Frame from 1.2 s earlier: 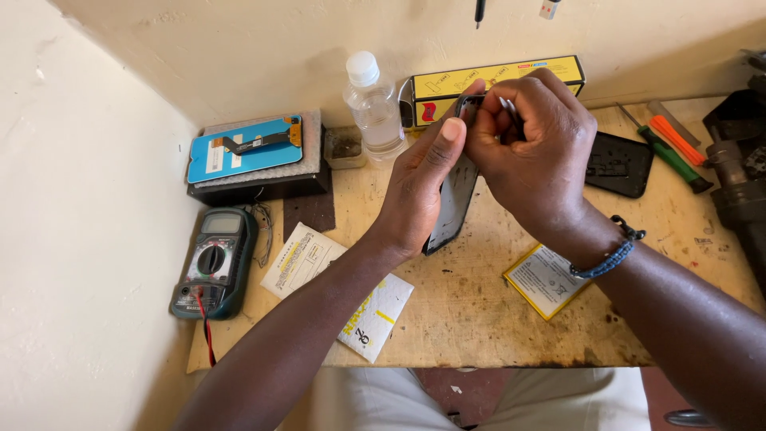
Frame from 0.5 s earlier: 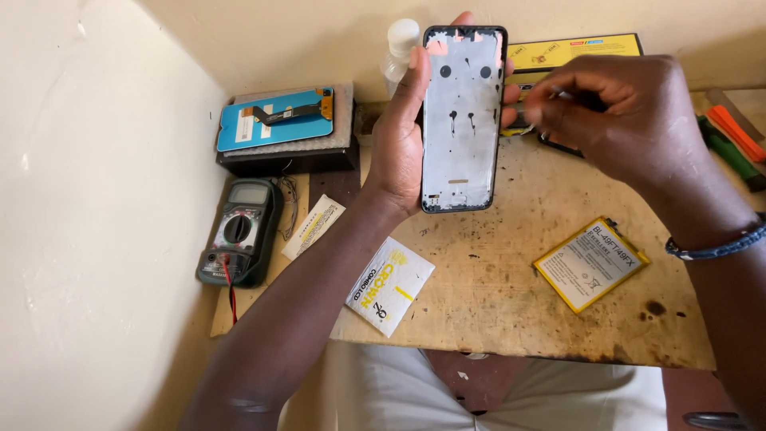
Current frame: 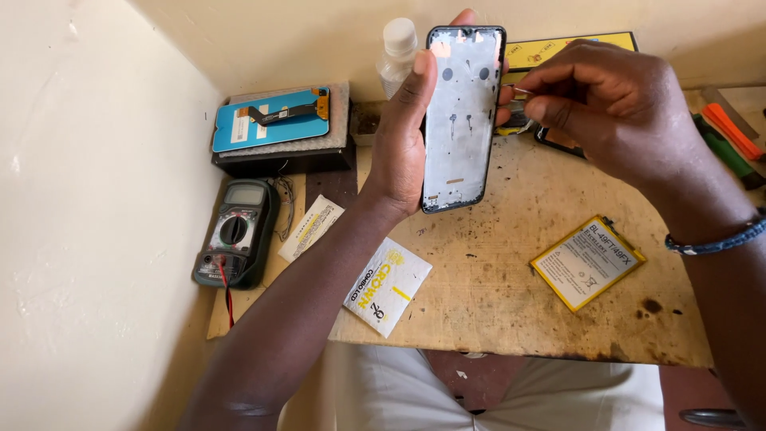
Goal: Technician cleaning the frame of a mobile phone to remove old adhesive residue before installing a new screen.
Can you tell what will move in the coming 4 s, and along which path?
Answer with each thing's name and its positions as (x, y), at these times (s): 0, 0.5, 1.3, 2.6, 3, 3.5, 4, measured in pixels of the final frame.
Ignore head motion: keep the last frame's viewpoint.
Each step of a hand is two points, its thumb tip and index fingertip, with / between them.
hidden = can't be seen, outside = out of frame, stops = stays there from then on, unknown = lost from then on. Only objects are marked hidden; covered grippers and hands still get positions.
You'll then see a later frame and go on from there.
grey phone frame with black rim: (462, 119) (461, 119) (470, 137) (465, 194) (465, 201) (469, 213) (469, 213)
thin metal scraping tool: (524, 92) (533, 105) hidden (560, 209) (695, 161) (700, 151) (704, 143)
left hand: (421, 58)/(472, 16) (417, 58)/(472, 14) (492, 109)/(520, 51) (489, 112)/(491, 113) (485, 119)/(493, 120) (494, 130)/(499, 129) (499, 133)/(506, 130)
right hand: (524, 104)/(515, 89) (523, 129)/(539, 104) (538, 172)/(529, 175) (579, 190)/(583, 191) (662, 136)/(661, 125) (709, 128)/(718, 129) (704, 128)/(697, 132)

